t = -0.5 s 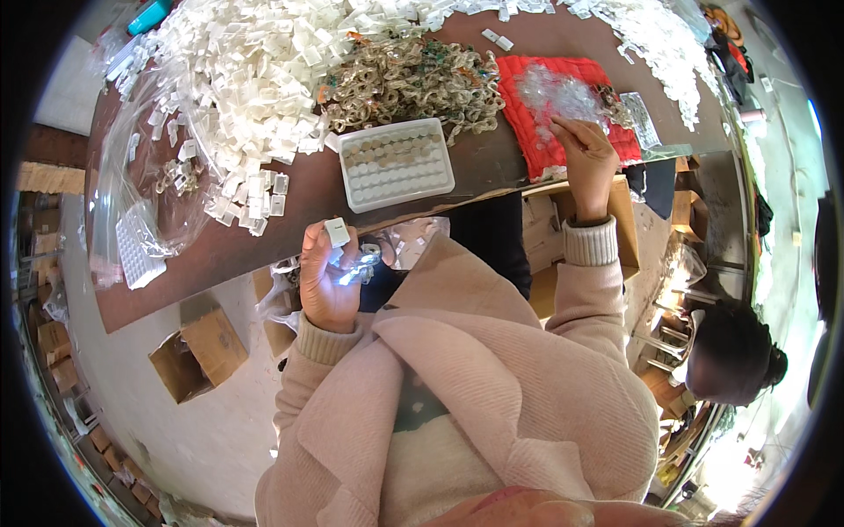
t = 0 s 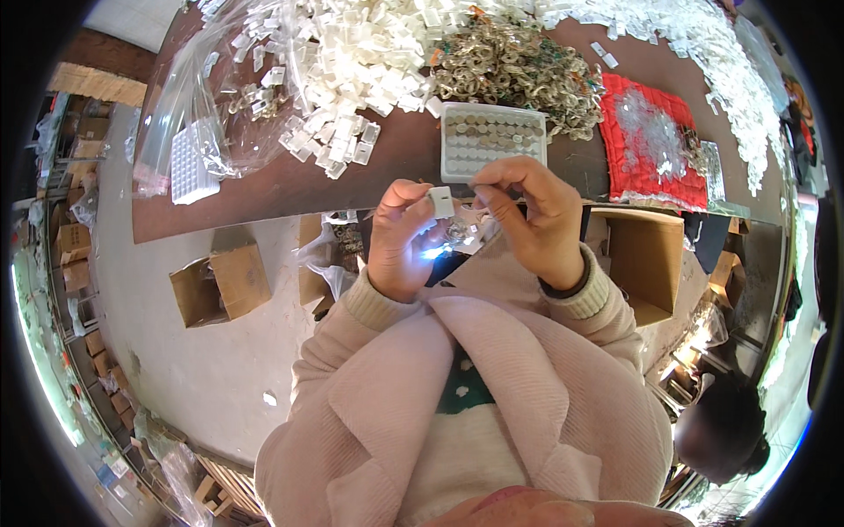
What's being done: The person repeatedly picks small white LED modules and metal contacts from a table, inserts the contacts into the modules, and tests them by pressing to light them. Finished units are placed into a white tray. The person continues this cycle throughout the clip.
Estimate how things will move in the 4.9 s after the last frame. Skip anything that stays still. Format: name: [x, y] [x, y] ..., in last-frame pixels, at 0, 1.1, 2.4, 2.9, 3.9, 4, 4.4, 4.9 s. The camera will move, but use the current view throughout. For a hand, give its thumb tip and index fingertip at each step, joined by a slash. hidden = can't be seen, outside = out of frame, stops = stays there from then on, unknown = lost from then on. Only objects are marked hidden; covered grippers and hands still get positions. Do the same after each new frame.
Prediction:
white LED module with closed case: [440, 202] [441, 208] [437, 184] hidden hidden hidden hidden hidden
open white hinged plastic case: hidden hidden hidden [396, 163] [376, 168] [380, 166] [404, 175] [376, 175]
metal contact with coiled LED wire: hidden hidden hidden hidden [427, 117] [416, 163] [418, 194] [414, 180]
left hand: [421, 200]/[423, 191] [435, 208]/[428, 196] [409, 191]/[403, 164] [399, 178]/[403, 163] [388, 186]/[381, 169] [396, 188]/[381, 170] [411, 196]/[390, 176] [390, 190]/[374, 173]
right hand: [485, 193]/[483, 181] [461, 201]/[457, 194] [443, 200]/[443, 169] [452, 88]/[452, 64] [442, 126]/[432, 97] [437, 169]/[420, 145] [438, 203]/[418, 178] [433, 185]/[422, 169]

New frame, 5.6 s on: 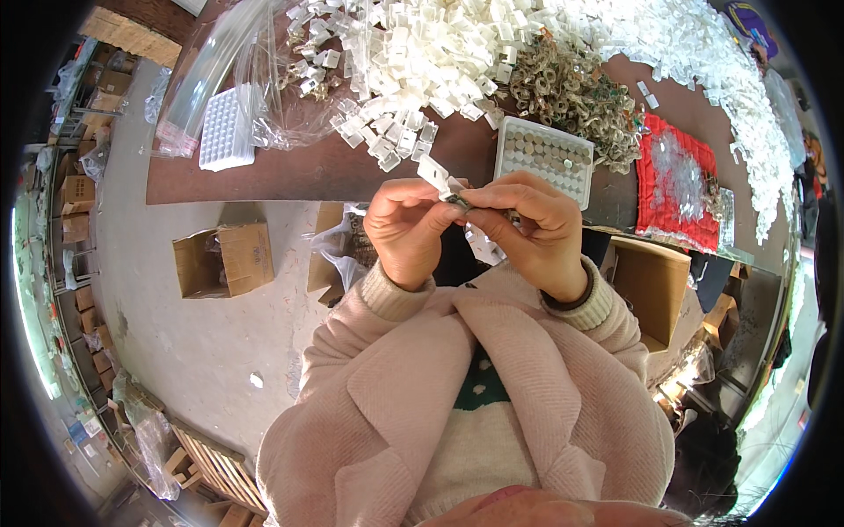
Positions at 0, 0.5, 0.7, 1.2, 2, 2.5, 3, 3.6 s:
open white hinged plastic case: [439, 178] [435, 175] [431, 166] [431, 160] [446, 153] stops
metal contact with coiled LED wire: [464, 203] [459, 196] [452, 194] [449, 190] hidden hidden hidden [456, 183]
left hand: [452, 209]/[430, 191] [448, 205]/[427, 191] [440, 197]/[422, 187] [426, 185]/[423, 177] [441, 184]/[440, 164] [439, 180]/[435, 153] [444, 190]/[440, 154] [446, 186]/[442, 162]
right hand: [473, 216]/[470, 194] [464, 210]/[463, 190] [463, 212]/[459, 189] [463, 204]/[460, 183] [469, 199]/[466, 183] [461, 205]/[460, 181] [459, 209]/[459, 184] [484, 192]/[473, 181]

